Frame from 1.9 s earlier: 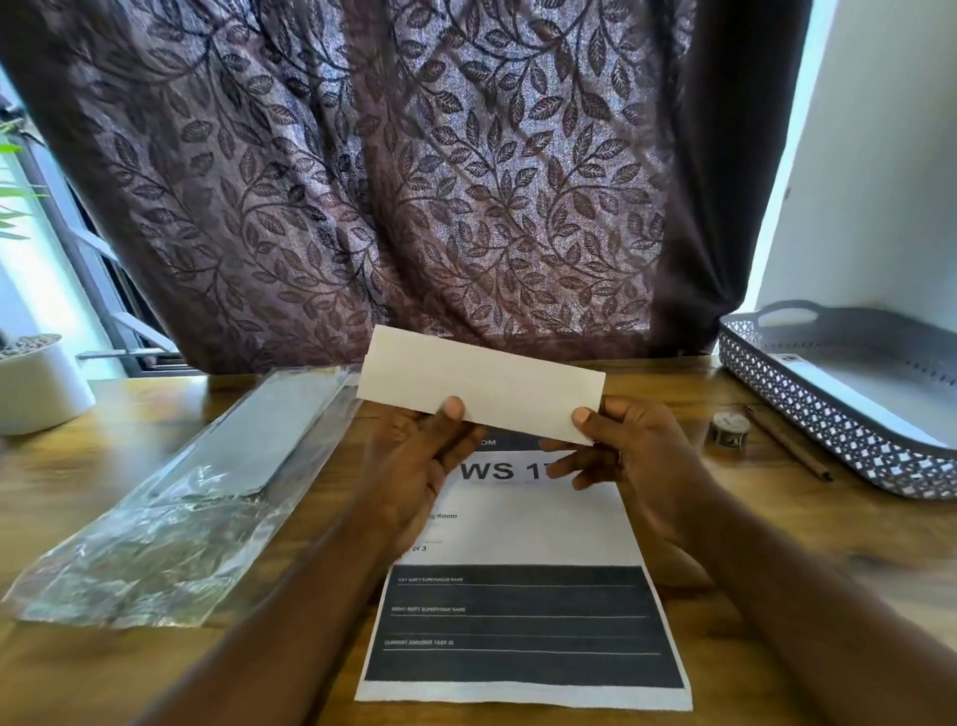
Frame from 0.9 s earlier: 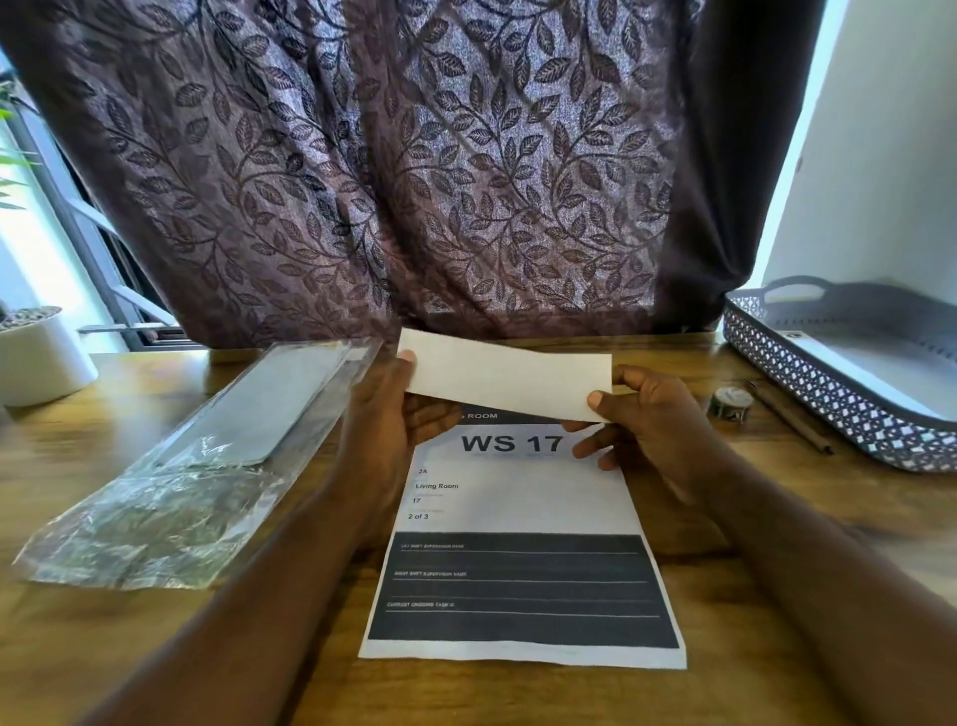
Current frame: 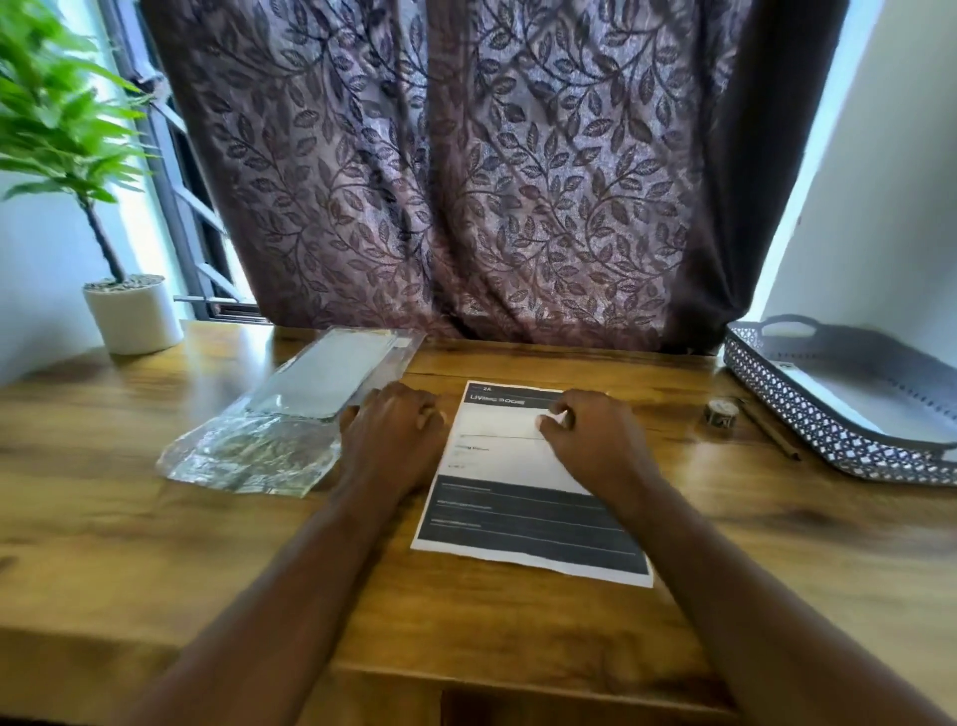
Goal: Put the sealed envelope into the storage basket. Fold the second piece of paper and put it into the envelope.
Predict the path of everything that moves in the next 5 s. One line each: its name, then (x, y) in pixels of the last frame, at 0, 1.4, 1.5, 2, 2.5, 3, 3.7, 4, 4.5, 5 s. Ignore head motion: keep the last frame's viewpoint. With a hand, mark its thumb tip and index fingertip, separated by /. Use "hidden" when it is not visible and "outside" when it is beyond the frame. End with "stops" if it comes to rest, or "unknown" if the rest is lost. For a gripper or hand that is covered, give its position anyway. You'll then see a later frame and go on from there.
white envelope with yellow flap: (329, 371) (313, 365) (313, 362) (296, 369) (177, 402) (253, 325) (517, 324) (543, 414) (527, 465) (537, 436)
clear plastic bag of envelopes: (299, 412) (312, 397) (314, 396) (312, 389) (287, 449) (308, 470) (304, 404) stops
left hand: (436, 406)/(436, 402) (222, 456)/(175, 409) (223, 455)/(175, 407) (219, 452)/(170, 408) (213, 454)/(161, 412) (237, 453)/(173, 387) (419, 329)/(452, 376) (518, 425)/(522, 404) (511, 435)/(532, 406) (493, 395)/(480, 403)
right hand: (540, 414)/(551, 407) (265, 425)/(281, 409) (256, 419)/(279, 401) (239, 425)/(239, 421) (129, 343)/(150, 345) (241, 178)/(241, 179) (566, 308)/(544, 290) (517, 494)/(523, 479) (627, 393)/(632, 367) (658, 379)/(648, 373)

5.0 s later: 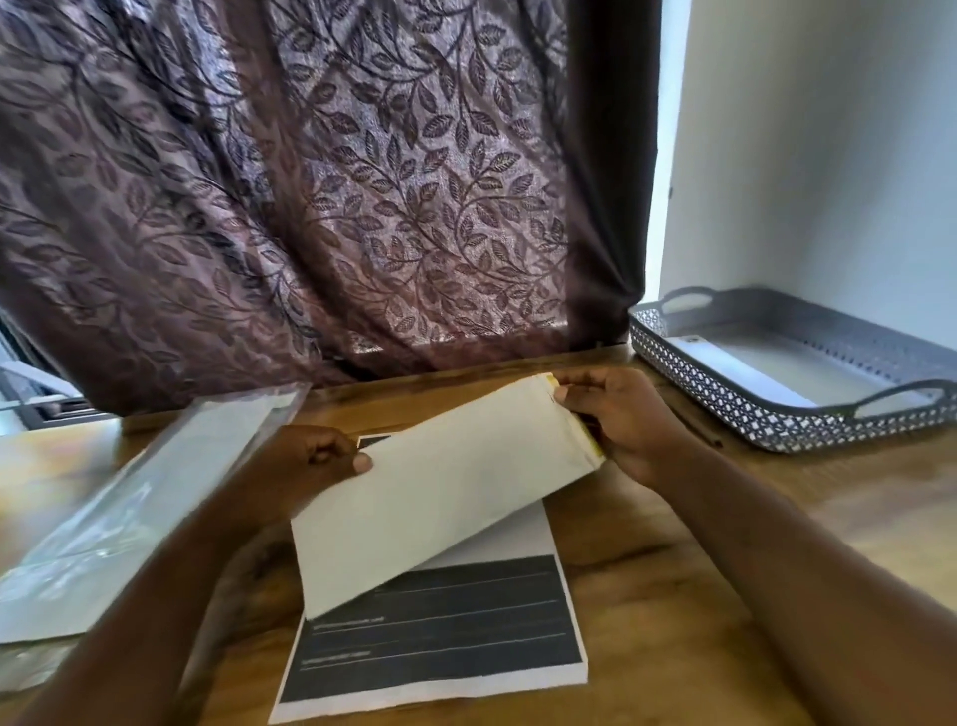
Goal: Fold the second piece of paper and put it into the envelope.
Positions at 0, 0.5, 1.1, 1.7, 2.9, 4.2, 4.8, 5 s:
folded white paper: hidden hidden hidden hidden hidden (444, 479) (454, 477) (457, 463)
white envelope with yellow flap: (441, 491) (433, 495) (432, 509) (422, 510) (401, 478) (349, 430) (341, 433) (341, 430)
left hand: (374, 459)/(361, 472) (362, 446)/(358, 464) (418, 446)/(415, 442) (420, 434)/(411, 426) (437, 462)/(413, 384) (360, 467)/(341, 355) (364, 481)/(344, 365) (364, 477)/(337, 361)
right hand: (558, 396)/(546, 390) (548, 442)/(534, 385) (509, 433)/(513, 401) (528, 392)/(531, 415) (500, 424)/(472, 424) (486, 475)/(504, 435) (489, 494)/(526, 446) (516, 459)/(517, 417)

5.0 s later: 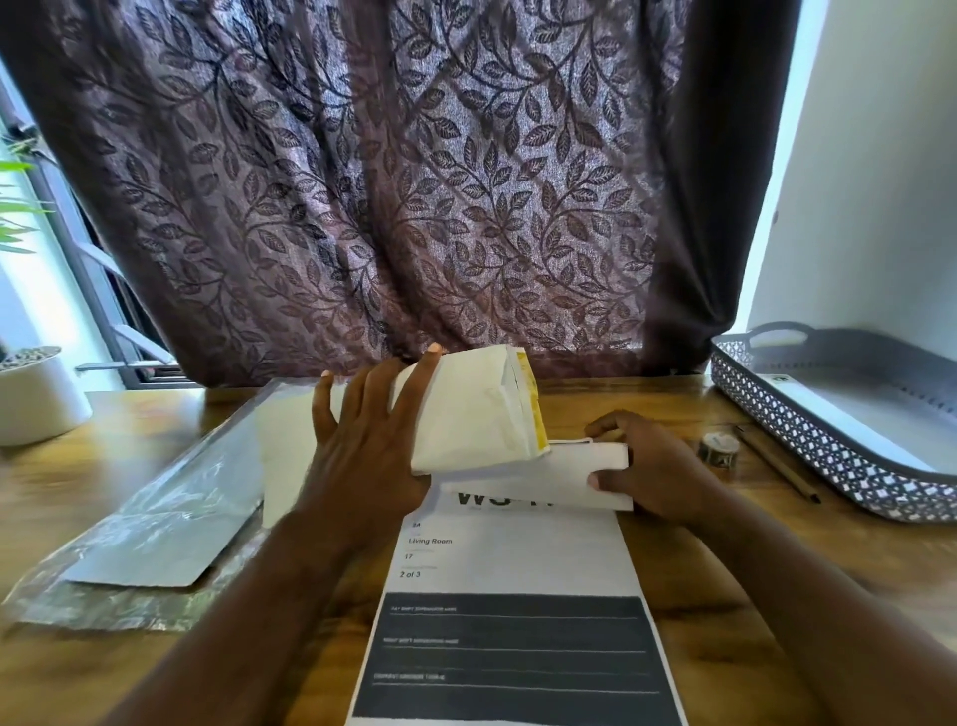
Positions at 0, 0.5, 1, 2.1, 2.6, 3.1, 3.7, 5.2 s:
folded white paper: (523, 476) (629, 342) (587, 388) (574, 412) hidden hidden hidden hidden
white envelope with yellow flap: (416, 427) (413, 411) (423, 419) (451, 431) (463, 433) (473, 445) (468, 447) (525, 500)
left hand: (430, 477)/(421, 358) (436, 459)/(404, 349) (443, 474)/(419, 363) (486, 487)/(457, 371) (489, 495)/(466, 372) (491, 503)/(482, 389) (503, 529)/(483, 386) (489, 474)/(481, 437)
right hand: (585, 481)/(589, 437) (711, 356)/(714, 348) (689, 366)/(684, 357) (613, 402)/(609, 382) (593, 418)/(561, 411) (547, 476)/(529, 439) (599, 406)/(599, 394) (677, 395)/(643, 400)

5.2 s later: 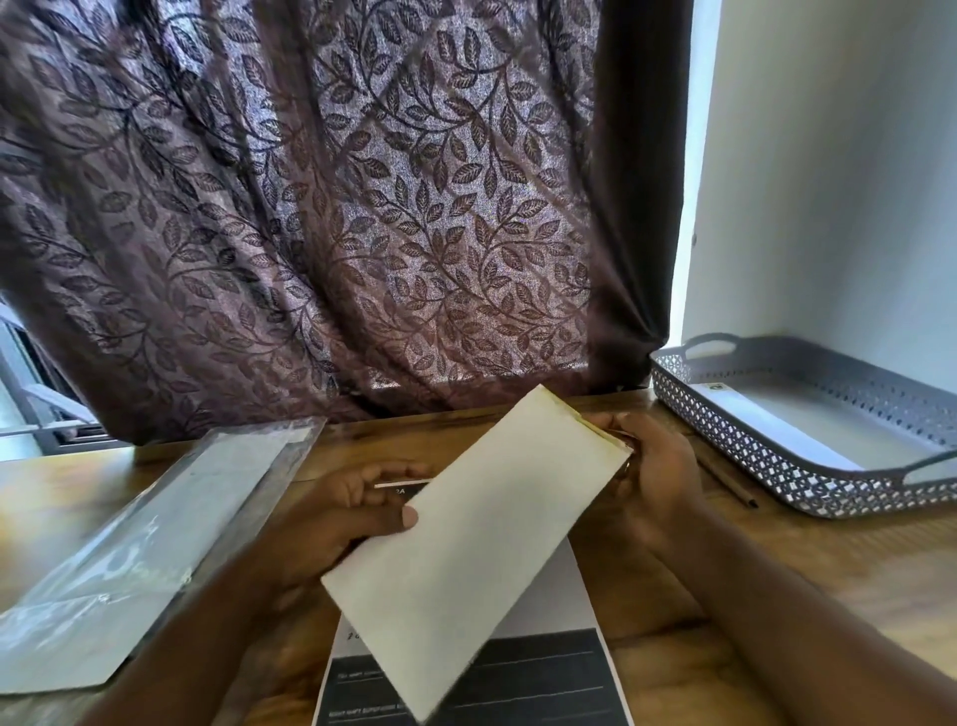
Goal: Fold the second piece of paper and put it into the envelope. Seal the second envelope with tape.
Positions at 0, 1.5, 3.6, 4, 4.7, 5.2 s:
white envelope with yellow flap: (476, 539) (479, 671) hidden (508, 523) (515, 597) (516, 607)
left hand: (434, 518)/(427, 478) (475, 515)/(478, 513) unknown
right hand: (616, 417)/(585, 425) (494, 498)/(501, 529) (494, 468)/(467, 469) (527, 451)/(509, 460) (556, 492)/(551, 499) (689, 475)/(663, 454)

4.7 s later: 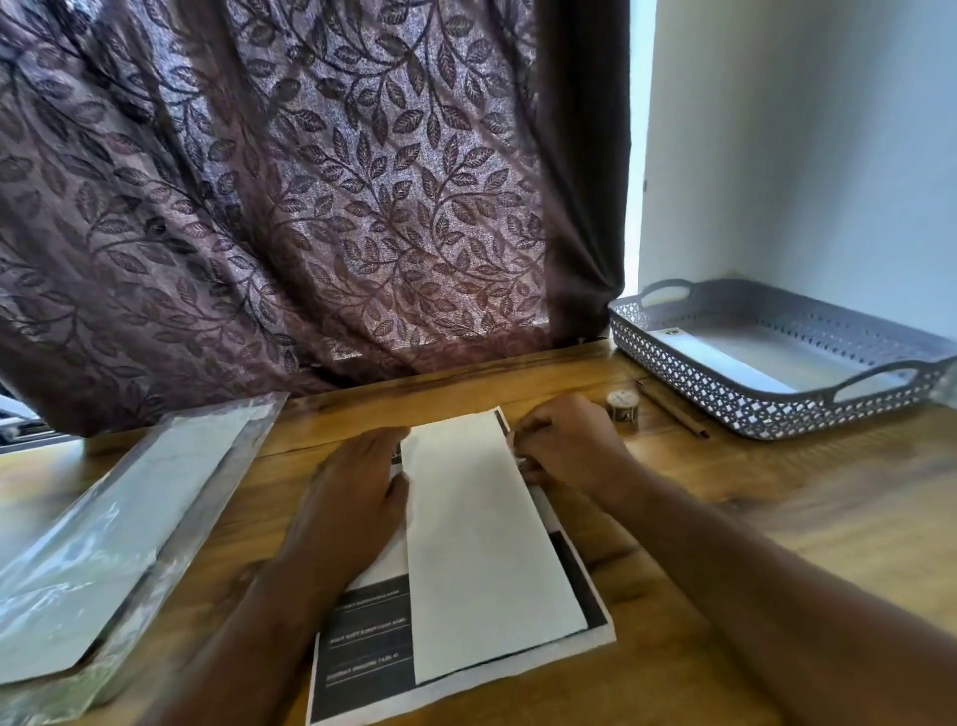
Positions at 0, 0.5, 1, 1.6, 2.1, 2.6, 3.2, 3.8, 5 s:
small patterned tape roll: (622, 406) (625, 404) (529, 428) (487, 446) (480, 437) (485, 436) (487, 439) (501, 434) (625, 412)
piece of patterned tape: hidden hidden hidden hidden hidden hidden (462, 436) (446, 419) (498, 477)
left hand: (403, 473)/(406, 428) (496, 468)/(492, 431) (472, 453)/(467, 420) (481, 457)/(469, 436) (476, 446)/(463, 415) (475, 451)/(462, 432) (456, 435)/(456, 436) (420, 422)/(440, 420) (470, 489)/(489, 466)
right hand: (518, 440)/(514, 447) (645, 414)/(620, 396) (546, 444)/(535, 425) (504, 475)/(492, 415) (495, 468)/(485, 400) (492, 465)/(481, 413) (491, 457)/(483, 412) (516, 451)/(498, 403) (495, 457)/(500, 483)

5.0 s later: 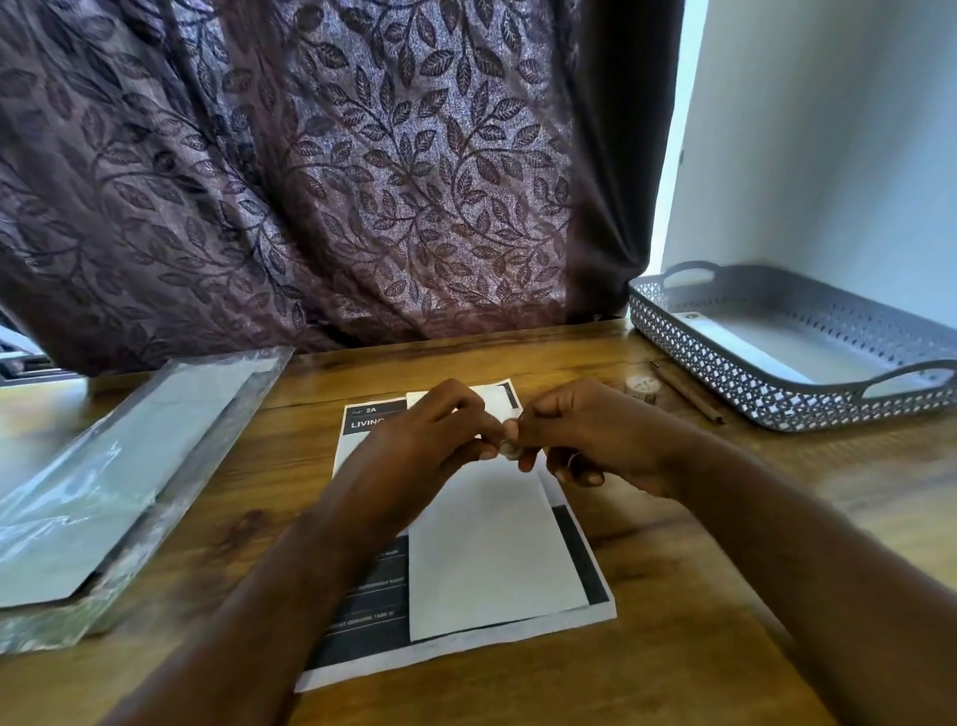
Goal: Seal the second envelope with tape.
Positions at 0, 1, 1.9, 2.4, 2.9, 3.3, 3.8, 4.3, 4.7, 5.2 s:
white envelope with yellow flap: (486, 516) (489, 541) (497, 533) stops
piece of patterned tape: (507, 446) (532, 417) (495, 419) (491, 425) (487, 423) (489, 428) (491, 428) stops
left hand: (477, 456)/(499, 434) (494, 445)/(476, 398) (473, 403)/(478, 382) (466, 407)/(479, 397) (483, 408)/(483, 397) (489, 421)/(486, 396) (486, 424)/(481, 406) (486, 425)/(489, 417) (486, 425)/(479, 420) (494, 423)/(474, 430)
right hand: (506, 425)/(509, 453) (532, 408)/(540, 431) (496, 412)/(506, 420) (493, 417)/(508, 425) (486, 416)/(508, 425) (491, 418)/(508, 425) (503, 417)/(514, 412) (514, 413)/(519, 408) (500, 418)/(516, 406) (505, 420)/(518, 403)

